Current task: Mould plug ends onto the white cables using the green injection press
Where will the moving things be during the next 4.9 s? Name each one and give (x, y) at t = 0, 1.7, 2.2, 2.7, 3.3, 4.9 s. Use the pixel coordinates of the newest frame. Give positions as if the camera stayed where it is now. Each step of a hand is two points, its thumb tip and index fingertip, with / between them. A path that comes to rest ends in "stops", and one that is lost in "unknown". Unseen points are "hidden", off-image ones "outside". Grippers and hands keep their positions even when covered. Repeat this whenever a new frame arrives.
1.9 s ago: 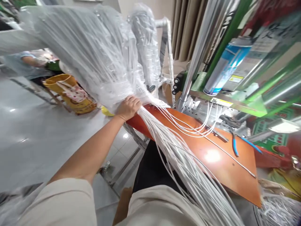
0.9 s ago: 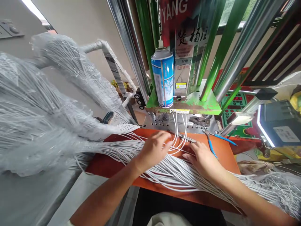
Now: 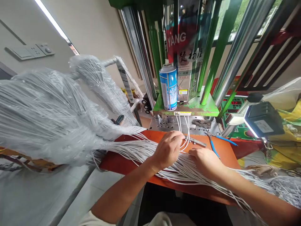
large bundle of white cables: (176, 168) (173, 162) stops
bunch of four white cables: (185, 133) (185, 133) (185, 133) (189, 134) (186, 146) hidden
bunch of four white cables: hidden (191, 182) (173, 135) (176, 135) (180, 151) (186, 162)
metal plug holder bar: (195, 142) (195, 142) (195, 142) (195, 142) hidden (190, 139)
metal plug holder bar: hidden hidden hidden hidden (199, 128) (204, 134)
left hand: (180, 142)/(187, 139) (195, 186)/(191, 199) (172, 119)/(173, 126) (177, 117)/(181, 119) (191, 146)/(192, 153) (196, 148)/(200, 157)

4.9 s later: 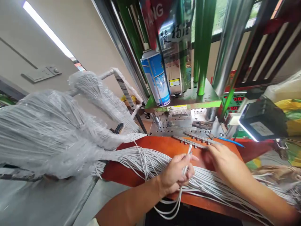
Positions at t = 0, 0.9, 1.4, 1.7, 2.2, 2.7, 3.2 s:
bunch of four white cables: (184, 171) (184, 160) (183, 161) (182, 161) (183, 163) stops
left hand: (193, 156)/(200, 164) (198, 150)/(196, 157) (195, 145)/(194, 152) (194, 145)/(191, 153) (195, 145)/(192, 153) (177, 137)/(181, 142) (185, 143)/(187, 148)
right hand: (210, 156)/(207, 152) (202, 154)/(203, 158) (202, 151)/(202, 155) (200, 153)/(200, 156) (201, 153)/(201, 156) (202, 152)/(202, 152) (198, 154)/(199, 157)

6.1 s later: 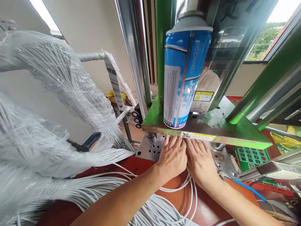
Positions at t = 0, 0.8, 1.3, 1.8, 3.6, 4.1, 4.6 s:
bunch of four white cables: (188, 176) (148, 147) stops
left hand: (186, 150)/(188, 141) (140, 225)/(143, 188) outside outside unknown

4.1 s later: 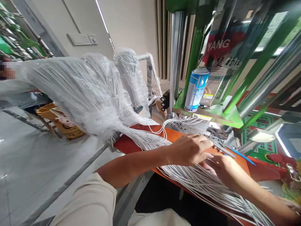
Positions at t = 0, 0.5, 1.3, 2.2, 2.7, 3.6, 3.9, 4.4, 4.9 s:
bunch of four white cables: (205, 163) (202, 191) (200, 167) (186, 162) (185, 161) (188, 160) (189, 160) (185, 160) (185, 161)
metal plug holder bar: (220, 148) (220, 148) (220, 148) (205, 139) (204, 139) (206, 139) (206, 139) stops
left hand: (211, 156)/(209, 148) (191, 186)/(178, 193) (224, 150)/(216, 161) (205, 148)/(203, 153) (207, 147)/(203, 153) (199, 135)/(197, 141) (201, 140)/(195, 145) (199, 138)/(196, 143) (195, 139)/(191, 144)
right hand: (207, 158)/(211, 167) (233, 183)/(253, 202) (218, 136)/(210, 141) (211, 150)/(210, 151) (210, 150)/(208, 152) (214, 150)/(213, 149) (212, 149)/(212, 149) stops

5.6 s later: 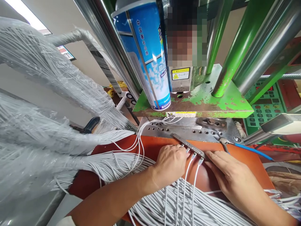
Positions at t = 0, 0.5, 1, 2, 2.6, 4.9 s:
bunch of four white cables: (145, 126) (145, 126) (145, 126) (158, 118) (178, 165) hidden
bunch of four white cables: (183, 179) (181, 177) (180, 185) (181, 174) (181, 174) (183, 135)
metal plug holder bar: hidden hidden hidden hidden (196, 141) (206, 144)
metal plug holder bar: (190, 147) (190, 149) (187, 149) (196, 161) (196, 161) hidden
left hand: (186, 153)/(183, 158) (188, 155)/(183, 156) (198, 169)/(190, 173) (166, 120)/(168, 120) (170, 182)/(175, 192) (189, 131)/(185, 135)
right hand: (210, 163)/(204, 157) (203, 163)/(201, 158) (203, 163)/(199, 157) unknown

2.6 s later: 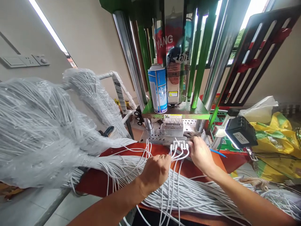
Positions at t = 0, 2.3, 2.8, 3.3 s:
bunch of four white cables: (173, 179) (174, 143) (176, 142) (178, 147)
left hand: (166, 163)/(169, 170) (177, 136)/(175, 139) (173, 131)/(175, 131) (171, 132)/(173, 125)

